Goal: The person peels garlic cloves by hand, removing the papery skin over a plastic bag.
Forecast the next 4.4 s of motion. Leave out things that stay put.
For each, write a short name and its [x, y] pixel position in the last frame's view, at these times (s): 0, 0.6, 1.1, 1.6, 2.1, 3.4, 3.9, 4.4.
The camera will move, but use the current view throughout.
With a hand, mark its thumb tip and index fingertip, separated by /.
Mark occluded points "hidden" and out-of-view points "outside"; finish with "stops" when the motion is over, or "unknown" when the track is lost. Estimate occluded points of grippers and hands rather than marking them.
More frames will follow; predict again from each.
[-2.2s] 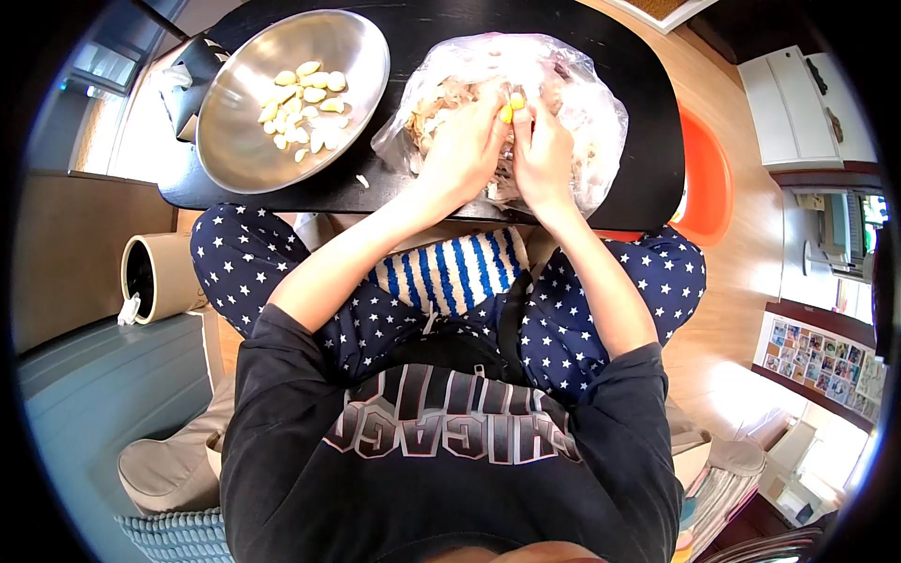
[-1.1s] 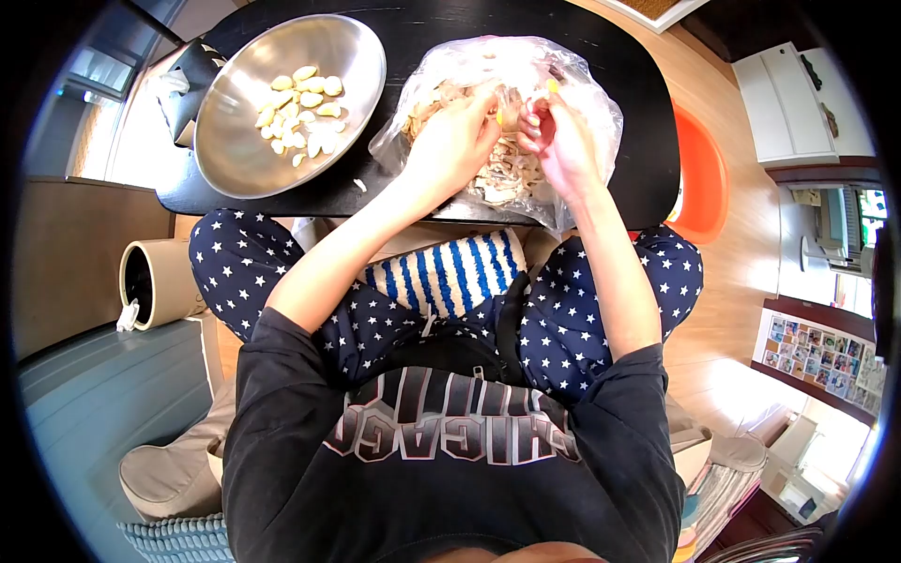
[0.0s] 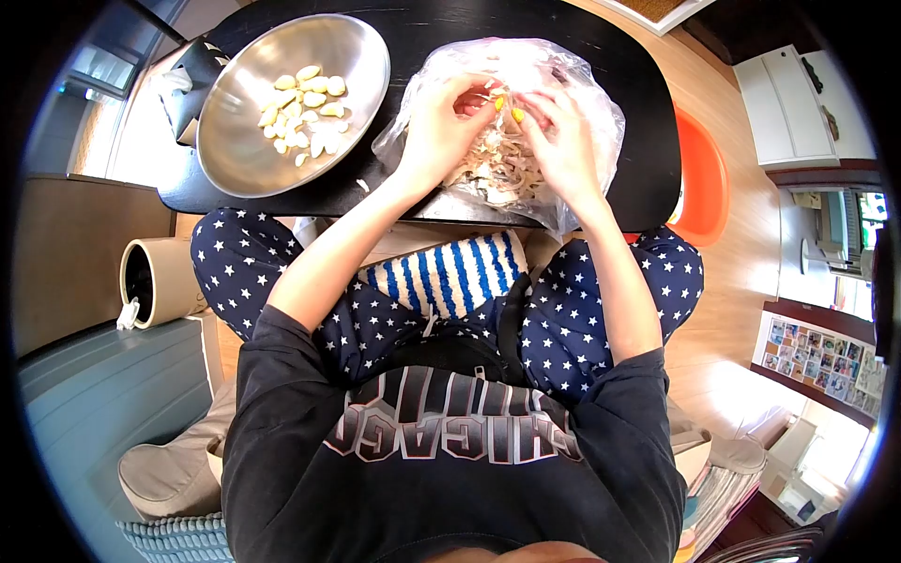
left hand: [493, 104]/[495, 83] [499, 121]/[505, 101] [500, 110]/[502, 89] [504, 119]/[509, 101] [509, 118]/[512, 102] [494, 97]/[514, 92] [488, 101]/[505, 86] [499, 113]/[517, 100]
right hand: [524, 118]/[520, 96] [521, 128]/[520, 110] [538, 110]/[539, 102] [525, 116]/[524, 102] [528, 120]/[534, 107] [525, 125]/[522, 115] [530, 133]/[526, 125] [530, 118]/[531, 102]

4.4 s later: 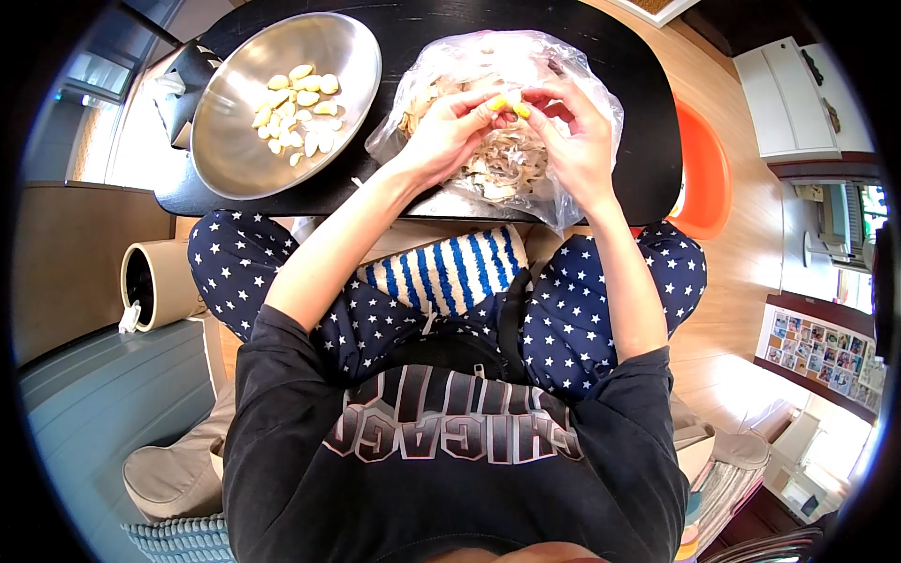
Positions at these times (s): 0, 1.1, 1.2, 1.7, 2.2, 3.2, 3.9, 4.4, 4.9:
garlic clove: [510, 99] [498, 83] [491, 77] [504, 86] [512, 103] [516, 101] [517, 101] [501, 85] [511, 101]
left hand: [494, 106]/[513, 93] [481, 92]/[494, 73] [474, 88]/[488, 69] [488, 95]/[497, 73] [501, 113]/[510, 92] [500, 113]/[511, 90] [501, 114]/[512, 91] [475, 91]/[493, 76] [492, 111]/[502, 89]
right hand: [526, 111]/[526, 95] [516, 123]/[519, 112] [513, 127]/[515, 117] [525, 120]/[523, 106] [522, 116]/[523, 98] [524, 120]/[530, 100] [526, 115]/[530, 101] [525, 120]/[528, 108] [525, 117]/[525, 100]

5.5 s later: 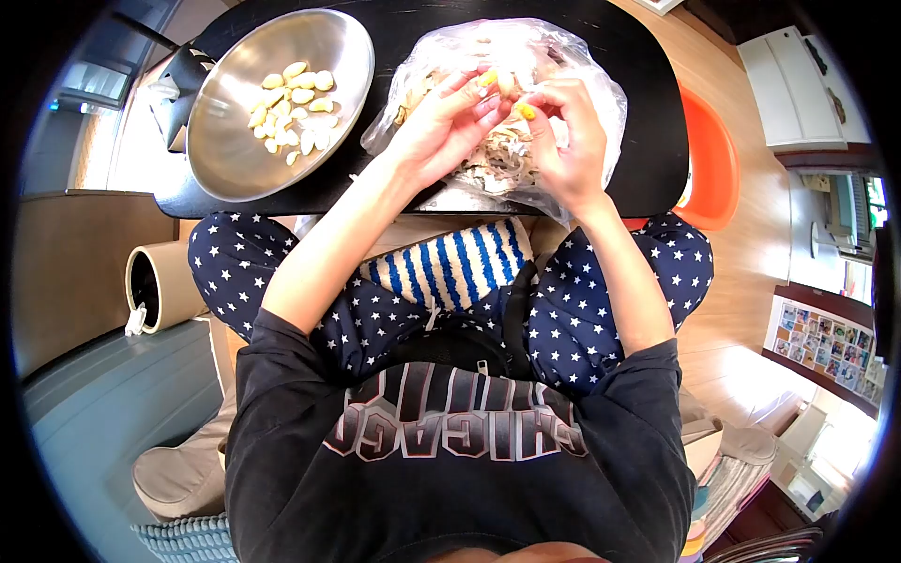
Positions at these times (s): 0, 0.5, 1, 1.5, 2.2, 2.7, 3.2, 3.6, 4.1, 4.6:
garlic clove: [505, 83] [509, 91] [516, 96] [523, 98] [517, 88] [517, 90] [487, 71] [500, 87] [497, 88] [501, 102]
left hand: [475, 85]/[487, 68] [486, 97]/[495, 78] [494, 95]/[499, 78] [499, 98]/[501, 79] [491, 96]/[496, 79] [493, 96]/[499, 82] [462, 78]/[473, 63] [481, 89]/[490, 71] [480, 95]/[488, 78] [488, 103]/[497, 87]

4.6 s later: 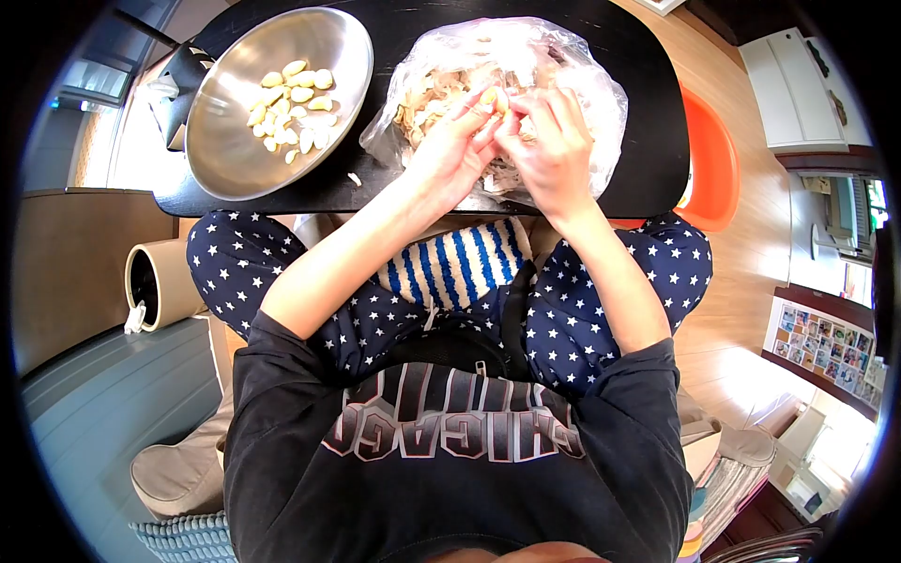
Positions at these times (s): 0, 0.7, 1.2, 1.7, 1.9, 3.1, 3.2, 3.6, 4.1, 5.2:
left hand: [487, 102]/[496, 86] [485, 108]/[487, 93] [487, 109]/[489, 95] [479, 105]/[481, 94] [478, 99]/[481, 88] [467, 94]/[475, 79] [474, 98]/[481, 81] [484, 108]/[489, 97] stops

